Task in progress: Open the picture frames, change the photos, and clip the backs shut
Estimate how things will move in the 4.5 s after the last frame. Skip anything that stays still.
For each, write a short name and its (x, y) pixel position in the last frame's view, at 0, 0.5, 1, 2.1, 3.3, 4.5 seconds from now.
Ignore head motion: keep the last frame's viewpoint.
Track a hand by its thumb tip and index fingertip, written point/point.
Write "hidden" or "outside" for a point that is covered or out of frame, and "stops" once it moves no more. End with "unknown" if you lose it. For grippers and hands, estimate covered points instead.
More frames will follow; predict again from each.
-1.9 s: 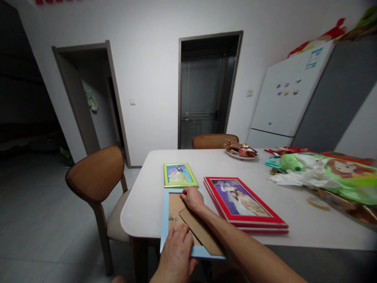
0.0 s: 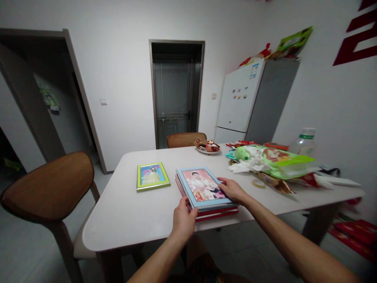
lime green picture frame: (153, 175) (150, 175) (150, 194) (141, 207) (146, 212) (149, 213)
brown backing board with stand: hidden hidden hidden (144, 207) (150, 210) (153, 213)
photo of a woman in a yellow dress: (153, 175) (150, 175) (150, 193) hidden hidden hidden
left hand: (196, 209)/(193, 197) (164, 210)/(161, 199) (153, 227)/(151, 207) (131, 230)/(121, 214) (137, 248)/(142, 236) (139, 248)/(142, 238)
right hand: (220, 184)/(216, 179) (161, 191)/(158, 184) (161, 212)/(152, 206) (153, 222)/(147, 213) (137, 210)/(138, 213) (165, 201)/(161, 204)

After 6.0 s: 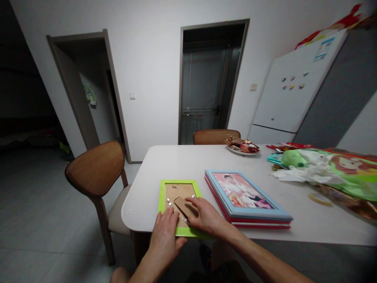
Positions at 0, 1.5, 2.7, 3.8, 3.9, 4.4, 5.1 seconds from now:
brown backing board with stand: (183, 204) (141, 204) (135, 204) stops
photo of a woman in a yellow dress: hidden (183, 201) (153, 206) (158, 189) (156, 188) (188, 203) (184, 203)
left hand: (180, 240)/(178, 214) (152, 207)/(151, 195) (140, 217)/(139, 206) (157, 210)/(161, 194) (157, 204)/(158, 192) (164, 211)/(160, 199) (171, 226)/(173, 216)
right hand: (191, 217)/(185, 199) (203, 198)/(201, 183) (204, 207)/(200, 197) (169, 189)/(170, 177) (176, 189)/(175, 181) (201, 196)/(191, 188) (199, 193)/(191, 187)

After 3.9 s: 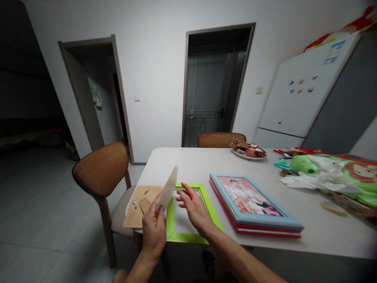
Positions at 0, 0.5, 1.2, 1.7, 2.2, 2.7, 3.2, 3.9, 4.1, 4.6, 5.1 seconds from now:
brown backing board with stand: (144, 206) (144, 206) (144, 206) (144, 206) (149, 206) (164, 200) (193, 207) stops
photo of a woman in a yellow dress: (167, 192) (196, 208) (192, 207) (193, 208) (195, 205) (195, 205) hidden hidden hidden hidden hidden
left hand: (162, 207)/(163, 195) (169, 215)/(165, 202) (176, 231)/(178, 220) (176, 231)/(180, 225) (138, 230)/(137, 213) (155, 223)/(153, 210) (181, 228)/(186, 229) (186, 243)/(186, 223) (185, 243)/(185, 223) (184, 243)/(183, 222) (198, 246)/(197, 223)
right hand: (181, 193)/(181, 184) (207, 201)/(196, 192) (204, 198)/(196, 192) (200, 199)/(200, 196) (165, 216)/(165, 205) (174, 220)/(170, 209) (207, 223)/(197, 213) (204, 202)/(201, 205) (203, 200)/(200, 202) (203, 208)/(198, 206) (204, 223)/(194, 209)

